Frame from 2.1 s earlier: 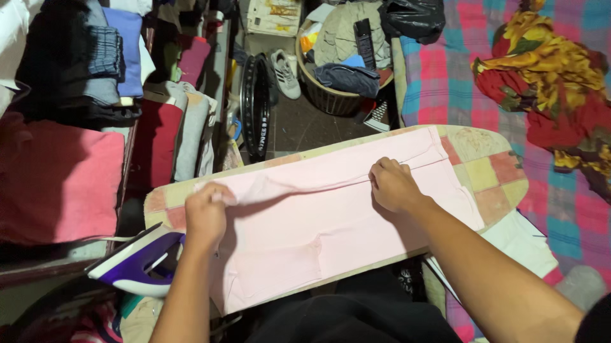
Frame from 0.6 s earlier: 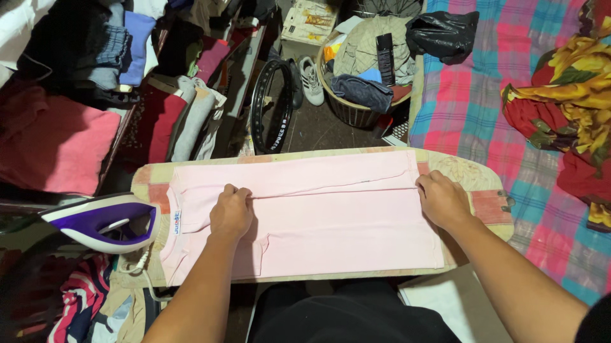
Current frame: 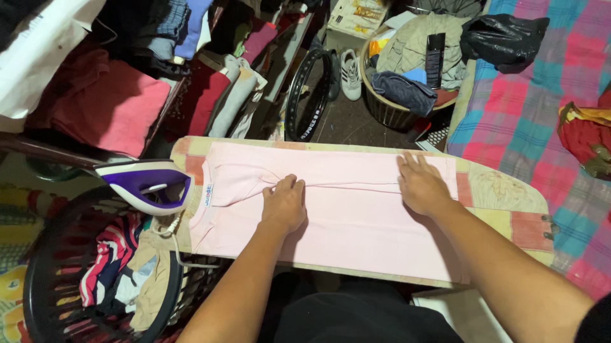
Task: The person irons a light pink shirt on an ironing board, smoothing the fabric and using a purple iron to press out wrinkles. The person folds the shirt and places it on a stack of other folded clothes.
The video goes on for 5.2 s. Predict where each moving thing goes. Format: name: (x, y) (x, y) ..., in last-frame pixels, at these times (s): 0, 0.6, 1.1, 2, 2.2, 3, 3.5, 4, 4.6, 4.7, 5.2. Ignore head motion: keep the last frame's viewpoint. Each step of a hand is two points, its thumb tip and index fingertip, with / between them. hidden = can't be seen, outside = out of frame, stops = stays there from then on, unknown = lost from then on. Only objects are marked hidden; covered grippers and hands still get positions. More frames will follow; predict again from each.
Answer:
light pink shirt: (334, 210) (308, 226) stops
purple and white iron: (148, 187) (148, 187) (148, 187) (123, 219) (180, 234) (326, 201) (311, 182) (337, 184) (300, 172) (298, 171) (303, 168)
left hand: (301, 207)/(300, 183) (241, 214)/(236, 194) (148, 235)/(112, 234) (99, 225)/(105, 230) (160, 223)/(163, 227) (302, 176)/(315, 190) (243, 180)/(239, 169) (234, 192)/(240, 171) (241, 188)/(245, 158) (241, 185)/(240, 158) (238, 188)/(231, 164)
right hand: (401, 178)/(400, 157) (339, 198)/(338, 171) (198, 264)/(200, 233) (252, 254)/(269, 216) (215, 256)/(222, 211) (322, 193)/(322, 172) (299, 175)/(297, 167) (327, 175)/(325, 164) (286, 162)/(286, 151) (283, 160)/(284, 151) (292, 159)/(291, 156)

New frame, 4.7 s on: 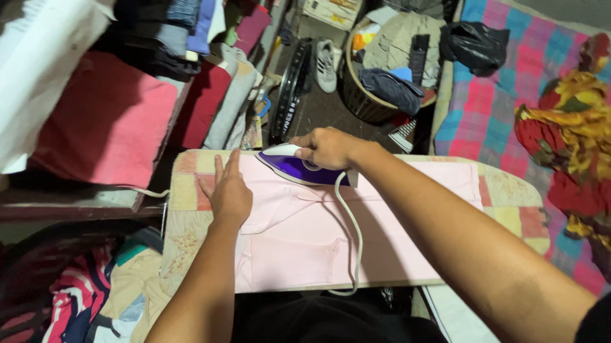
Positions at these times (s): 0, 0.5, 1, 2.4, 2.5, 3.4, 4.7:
purple and white iron: (305, 166) (309, 163) (321, 169) (332, 175) (327, 175) (341, 178) (373, 190)
left hand: (239, 180)/(237, 150) (233, 184)/(225, 157) (236, 192)/(229, 163) (237, 190)/(232, 162) (237, 190)/(231, 162) (235, 187)/(241, 159) (303, 218)/(304, 199)
right hand: (300, 154)/(294, 144) (307, 153)/(299, 149) (318, 160)/(312, 155) (328, 165)/(320, 159) (325, 166)/(313, 164) (335, 165)/(328, 154) (369, 168)/(367, 156)

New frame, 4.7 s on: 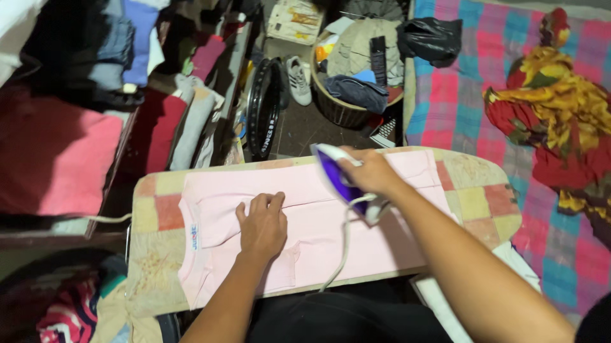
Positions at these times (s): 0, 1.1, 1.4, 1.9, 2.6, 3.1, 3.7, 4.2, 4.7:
purple and white iron: (347, 183) (414, 173) (437, 171) (360, 170) (358, 169) (265, 165) (310, 165) (272, 163) (283, 159)
left hand: (281, 215)/(282, 197) (312, 207)/(309, 189) (311, 206)/(308, 191) (300, 207)/(297, 192) (253, 189)/(254, 180) (210, 193)/(206, 172) (216, 192)/(206, 171) (223, 189)/(210, 167) (233, 181)/(223, 157)
right hand: (340, 161)/(339, 150) (414, 144)/(418, 139) (432, 142)/(430, 142) (352, 149)/(351, 138) (358, 164)/(350, 161) (258, 158)/(252, 149) (302, 155)/(300, 153) (265, 150)/(263, 142) (277, 147)/(274, 137)

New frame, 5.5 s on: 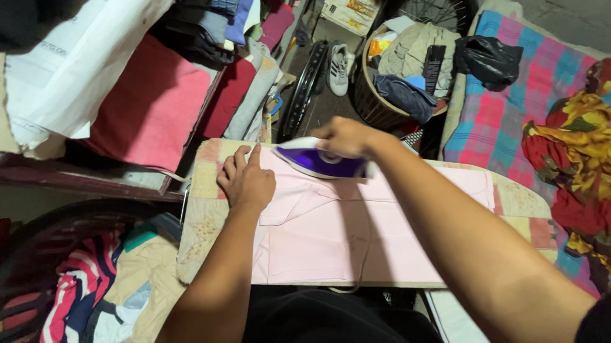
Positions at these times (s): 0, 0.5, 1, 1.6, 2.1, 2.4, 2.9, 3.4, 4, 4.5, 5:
purple and white iron: (321, 159) (374, 170) (343, 151) (445, 194) (399, 162) (433, 172) (424, 171) (452, 178) (412, 173) (348, 163) (303, 147)
left hand: (267, 174)/(257, 148) (262, 175)/(251, 148) (256, 154)/(244, 125) (367, 210)/(360, 189) (365, 202)/(359, 175) (366, 204)/(359, 177) (362, 201)/(356, 178) (362, 201)/(357, 179) (334, 178)/(326, 163) (269, 165)/(259, 147) (264, 168)/(255, 148)
right hand: (320, 145)/(315, 138) (372, 153)/(367, 145) (333, 131)/(327, 119) (446, 167)/(447, 157) (398, 141)/(392, 129) (436, 148)/(432, 138) (420, 149)/(414, 139) (454, 154)/(451, 145) (411, 160)/(397, 147) (346, 154)/(332, 147) (301, 134)/(293, 127)

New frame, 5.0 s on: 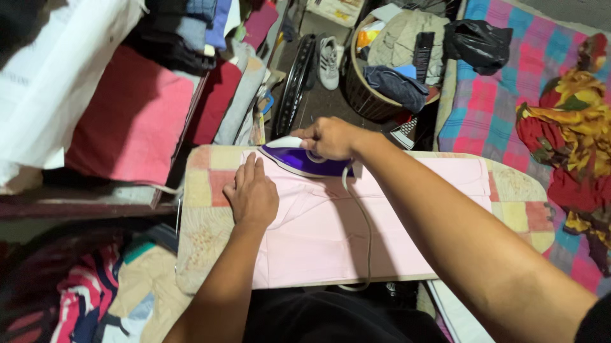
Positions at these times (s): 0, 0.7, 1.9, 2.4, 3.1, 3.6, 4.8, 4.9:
light pink shirt: (363, 219) (363, 219) (363, 219) (363, 219) (363, 219) (363, 219) (384, 191) (381, 194)
purple and white iron: (307, 158) (441, 202) (183, 230) (188, 192) (208, 208) (223, 221) stops
left hand: (269, 180)/(259, 159) (288, 169)/(282, 155) (185, 185)/(169, 169) (181, 178)/(166, 166) (206, 193)/(177, 181) (271, 210)/(263, 189) (310, 209)/(300, 179) (314, 211)/(306, 180)
right hand: (305, 145)/(297, 137) (415, 170)/(409, 157) (313, 204)/(306, 184) (345, 203)/(341, 188) (323, 185)/(324, 171) (314, 174)/(303, 146) (321, 189)/(318, 183) (324, 191)/(320, 186)

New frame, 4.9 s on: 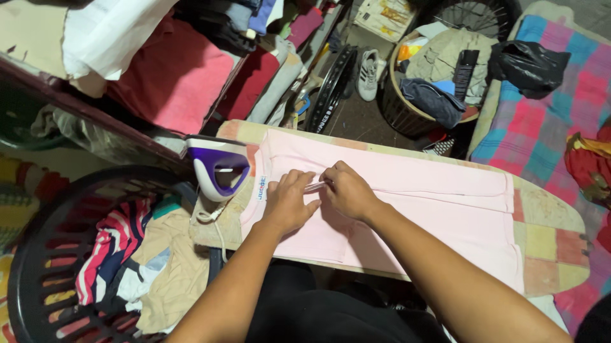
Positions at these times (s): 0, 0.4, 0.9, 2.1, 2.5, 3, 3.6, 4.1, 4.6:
light pink shirt: (387, 204) (399, 207) (407, 207) (400, 204) (399, 201) (398, 201) (398, 202) (409, 205) (408, 195)
left hand: (317, 204)/(313, 175) (298, 198)/(305, 177) (278, 202)/(286, 181) (287, 209)/(289, 201) (285, 208)/(288, 199) (285, 208)/(288, 201) (285, 209)/(287, 202) (284, 187)/(284, 179) (288, 155)/(286, 151)
right hand: (328, 187)/(325, 182) (336, 184)/(332, 179) (346, 187)/(338, 183) (351, 201)/(343, 196) (350, 200)/(341, 196) (350, 206)/(341, 200) (350, 203)/(341, 199) (345, 181)/(342, 174) (349, 159)/(349, 154)

